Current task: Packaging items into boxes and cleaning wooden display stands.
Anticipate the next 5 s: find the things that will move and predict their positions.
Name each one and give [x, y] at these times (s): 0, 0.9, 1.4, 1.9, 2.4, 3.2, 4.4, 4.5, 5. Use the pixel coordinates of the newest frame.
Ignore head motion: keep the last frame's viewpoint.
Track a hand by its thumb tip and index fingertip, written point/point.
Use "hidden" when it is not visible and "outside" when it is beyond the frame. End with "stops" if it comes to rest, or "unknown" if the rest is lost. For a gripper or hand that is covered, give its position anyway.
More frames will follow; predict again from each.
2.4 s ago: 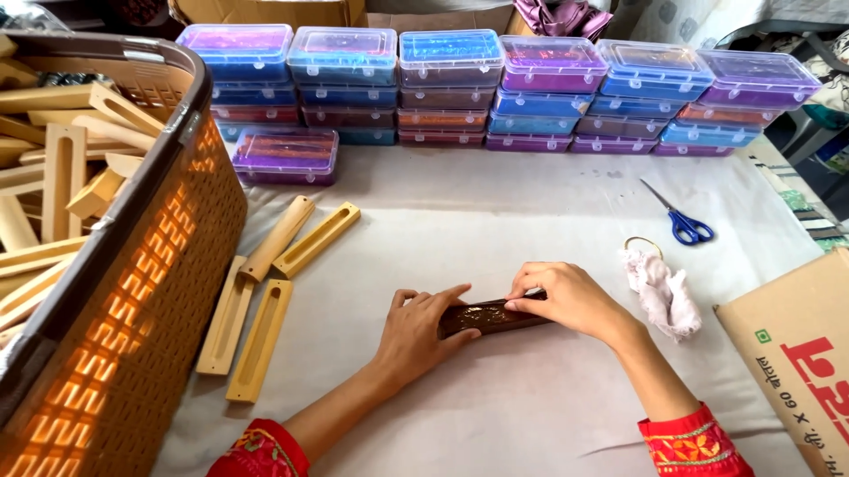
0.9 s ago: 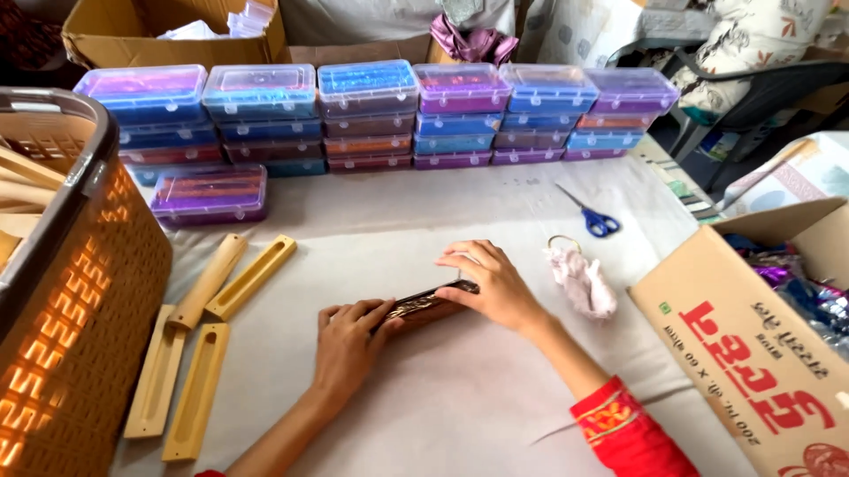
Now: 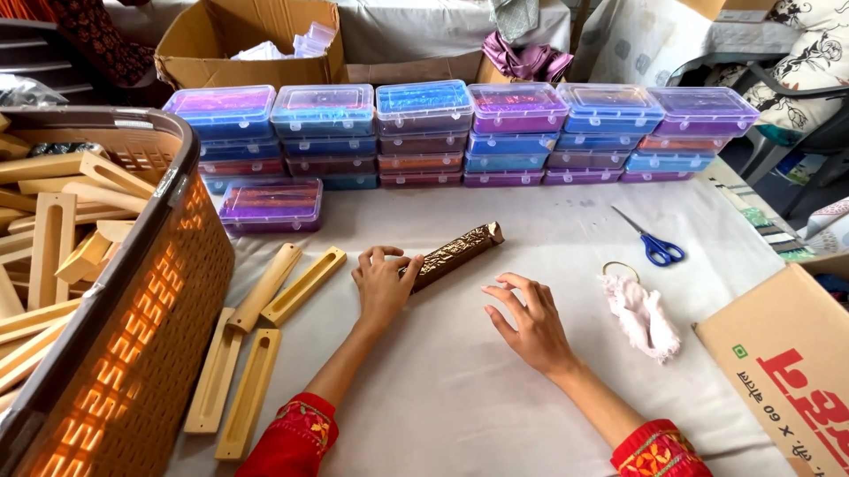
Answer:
pale pink cleaning rag: [641, 315] [595, 310] [483, 307] [468, 308] [466, 311] [472, 311] [503, 294] [507, 295] [461, 330]
slotted wooden display stand: [248, 394] [248, 394] [248, 394] [248, 394] [287, 377] hidden [481, 357] [486, 356] [486, 342]
slotted wooden display stand: [304, 285] [304, 285] [304, 285] [304, 285] [304, 285] [322, 260] [437, 311] stops
left hand: [420, 260]/[412, 268] [415, 253]/[411, 250] [495, 362]/[478, 310] unknown
right hand: [487, 310]/[486, 290] [604, 298]/[591, 289] [504, 308]/[493, 304] [498, 304]/[485, 299] [499, 305]/[486, 302] [499, 307]/[488, 304] [523, 285]/[516, 278] [523, 285]/[516, 278] [488, 328]/[482, 319]

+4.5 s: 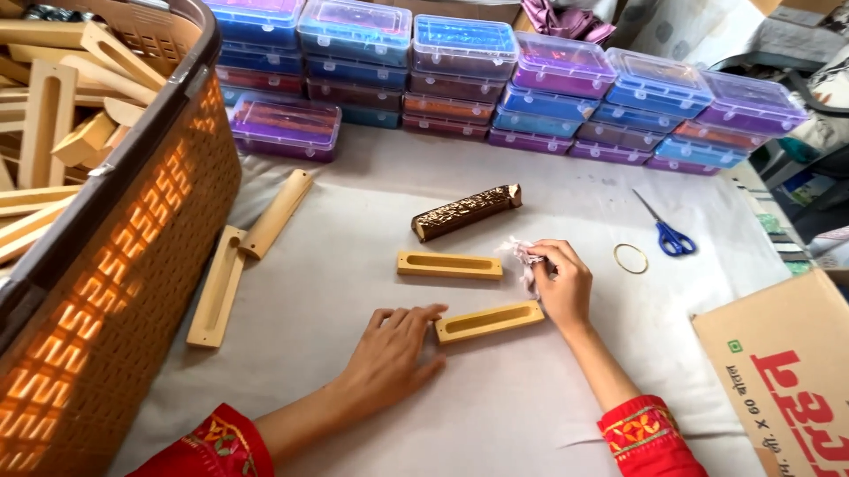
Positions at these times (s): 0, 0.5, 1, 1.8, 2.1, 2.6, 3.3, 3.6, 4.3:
pale pink cleaning rag: [525, 262] [479, 288] [508, 298] [495, 324] [484, 324] [491, 320] [519, 299] [476, 315] [510, 303]
slotted wooden display stand: [490, 321] [491, 307] [495, 309] [501, 320] [508, 315] [505, 315] [494, 319] [506, 304] [488, 312]
left hand: [445, 357]/[444, 304] [458, 330]/[451, 289] [462, 336]/[455, 298] [470, 344]/[463, 305] [460, 345]/[460, 309] [462, 348]/[459, 308] [465, 347]/[459, 306] [455, 344]/[460, 303] [462, 342]/[454, 305]
right hand: [539, 258]/[533, 249] [499, 292]/[495, 282] [520, 315]/[511, 303] [509, 325]/[511, 313] [471, 350]/[486, 327] [469, 362]/[483, 325] [509, 315]/[514, 307] [478, 344]/[473, 331] [507, 314]/[518, 279]

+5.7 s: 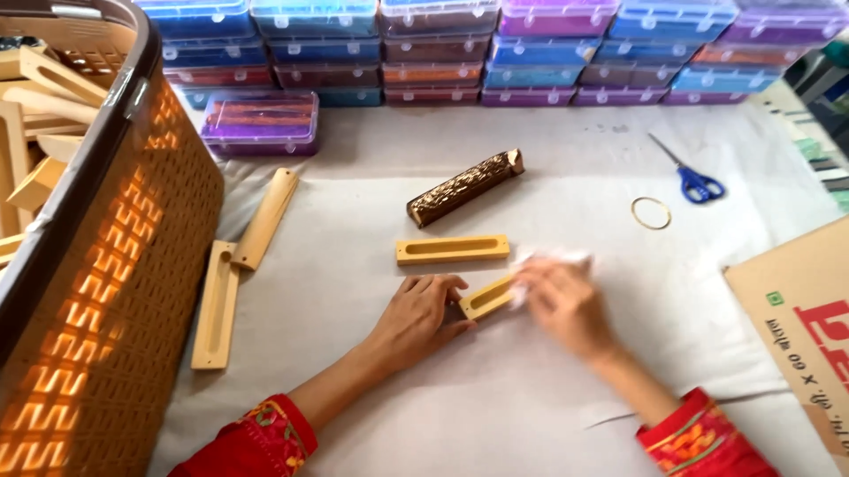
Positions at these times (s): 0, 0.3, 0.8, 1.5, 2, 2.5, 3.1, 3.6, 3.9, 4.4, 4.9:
pale pink cleaning rag: [537, 273] [507, 285] [518, 275] [520, 274] [502, 289] [507, 290] [494, 297] [496, 300] [535, 266] [528, 275] [540, 277]
slotted wooden display stand: [505, 290] [511, 285] [506, 289] [504, 291] [512, 287] [509, 295] [519, 287] [523, 285] [514, 287] stops
right hand: [534, 291]/[527, 283] [505, 312]/[487, 295] [520, 305]/[501, 286] [507, 306]/[500, 296] [484, 333]/[486, 307] [515, 304]/[515, 292] [516, 315]/[504, 300] [510, 320]/[509, 304] [547, 282]/[545, 267] [542, 294]/[532, 282] [544, 289]/[533, 281]

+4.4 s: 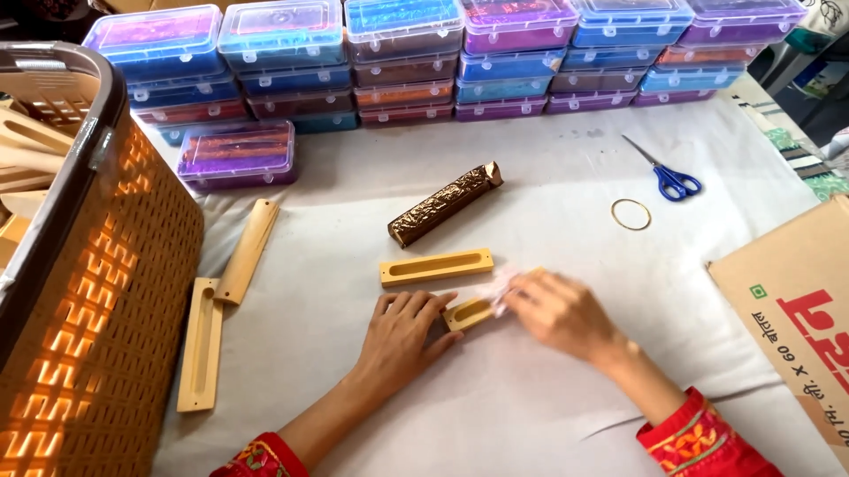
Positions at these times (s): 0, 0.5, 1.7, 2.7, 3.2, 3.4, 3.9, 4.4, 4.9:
pale pink cleaning rag: [505, 288] [517, 288] [554, 258] [512, 280] [527, 295] [484, 316] [475, 328] [466, 325] [477, 321]
slotted wooden display stand: [490, 305] [490, 306] [495, 311] [494, 309] [498, 306] [502, 301] [503, 296] stops
left hand: [460, 336]/[451, 295] [459, 335]/[444, 309] [465, 359]/[466, 323] [470, 347]/[447, 326] [471, 346]/[447, 325] [468, 346]/[445, 325] stops
right hand: [520, 305]/[509, 294] [522, 300]/[510, 293] [562, 275]/[547, 260] [524, 305]/[515, 298] [539, 301]/[538, 299] [500, 333]/[496, 330] [492, 329]/[469, 315] [483, 337]/[465, 326] [490, 327]/[473, 316]

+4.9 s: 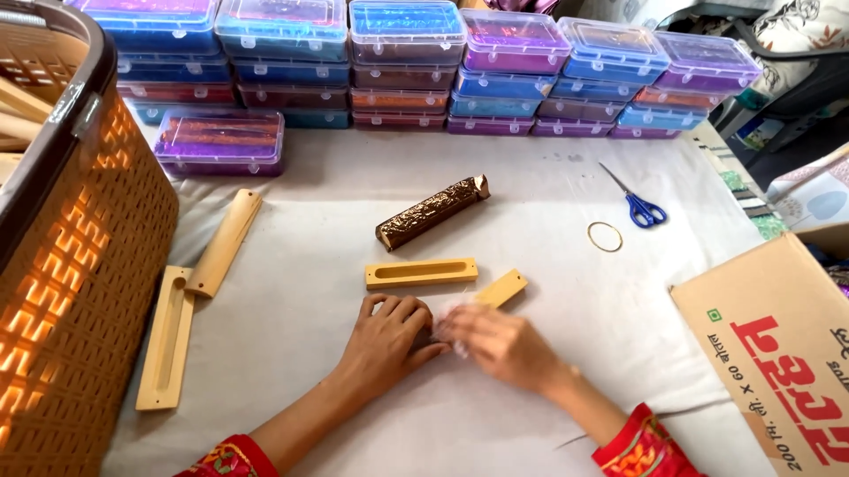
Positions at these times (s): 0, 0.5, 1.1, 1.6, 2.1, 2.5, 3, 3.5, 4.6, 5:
pale pink cleaning rag: [454, 327] [451, 327] [458, 316] [444, 321] [439, 320] [506, 283] [475, 310] [447, 326] [453, 333] [442, 324]
left hand: [441, 348]/[422, 325] [442, 345]/[421, 324] [433, 332]/[425, 306] [431, 339]/[430, 306] [429, 342]/[434, 304] [435, 337]/[438, 297] [440, 352]/[438, 323] [439, 351]/[435, 299] stops
right hand: [466, 334]/[451, 322] [466, 336]/[449, 324] [465, 332]/[453, 318] [461, 337]/[452, 325] [461, 342]/[445, 328] [520, 285]/[506, 273] [484, 310]/[473, 303] [462, 344]/[446, 319] [466, 336]/[453, 328] [467, 333]/[449, 328]

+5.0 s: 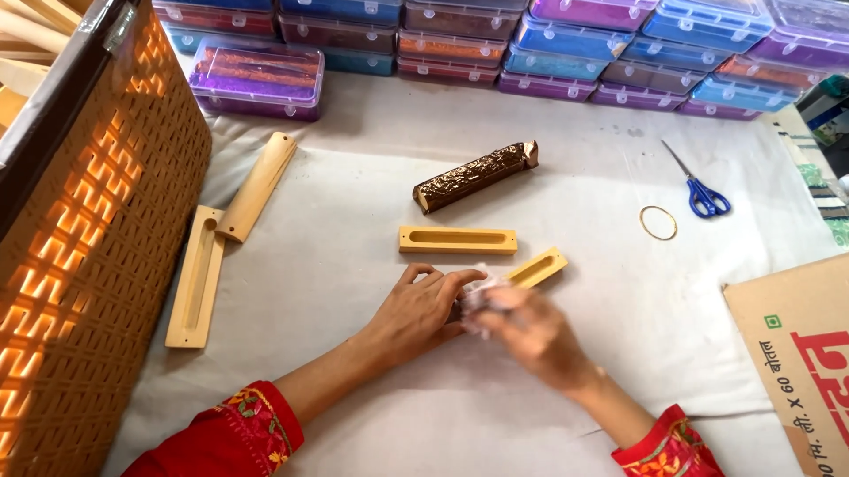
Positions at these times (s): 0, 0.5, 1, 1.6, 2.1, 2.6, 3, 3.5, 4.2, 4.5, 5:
pale pink cleaning rag: [480, 299] [480, 296] [485, 296] [492, 285] [496, 281] [510, 286] [533, 277] [539, 277] [507, 284] [538, 292] [526, 295]
left hand: [475, 328]/[479, 276] [478, 326]/[476, 278] [476, 326]/[477, 278] [472, 322]/[476, 275] [473, 320]/[474, 275] [474, 320]/[472, 274] [474, 321]/[471, 275] [474, 320]/[470, 277] [472, 319]/[470, 276] [474, 321]/[468, 278] [475, 319]/[463, 286]
right hand: [506, 312]/[488, 305] [503, 315]/[484, 305] [495, 319]/[482, 295] [494, 322]/[479, 305] [500, 316]/[483, 304] [519, 302]/[508, 283] [532, 284]/[526, 273] [540, 283]/[536, 270] [523, 303]/[504, 291] [540, 291]/[529, 281] [531, 295]/[524, 278]

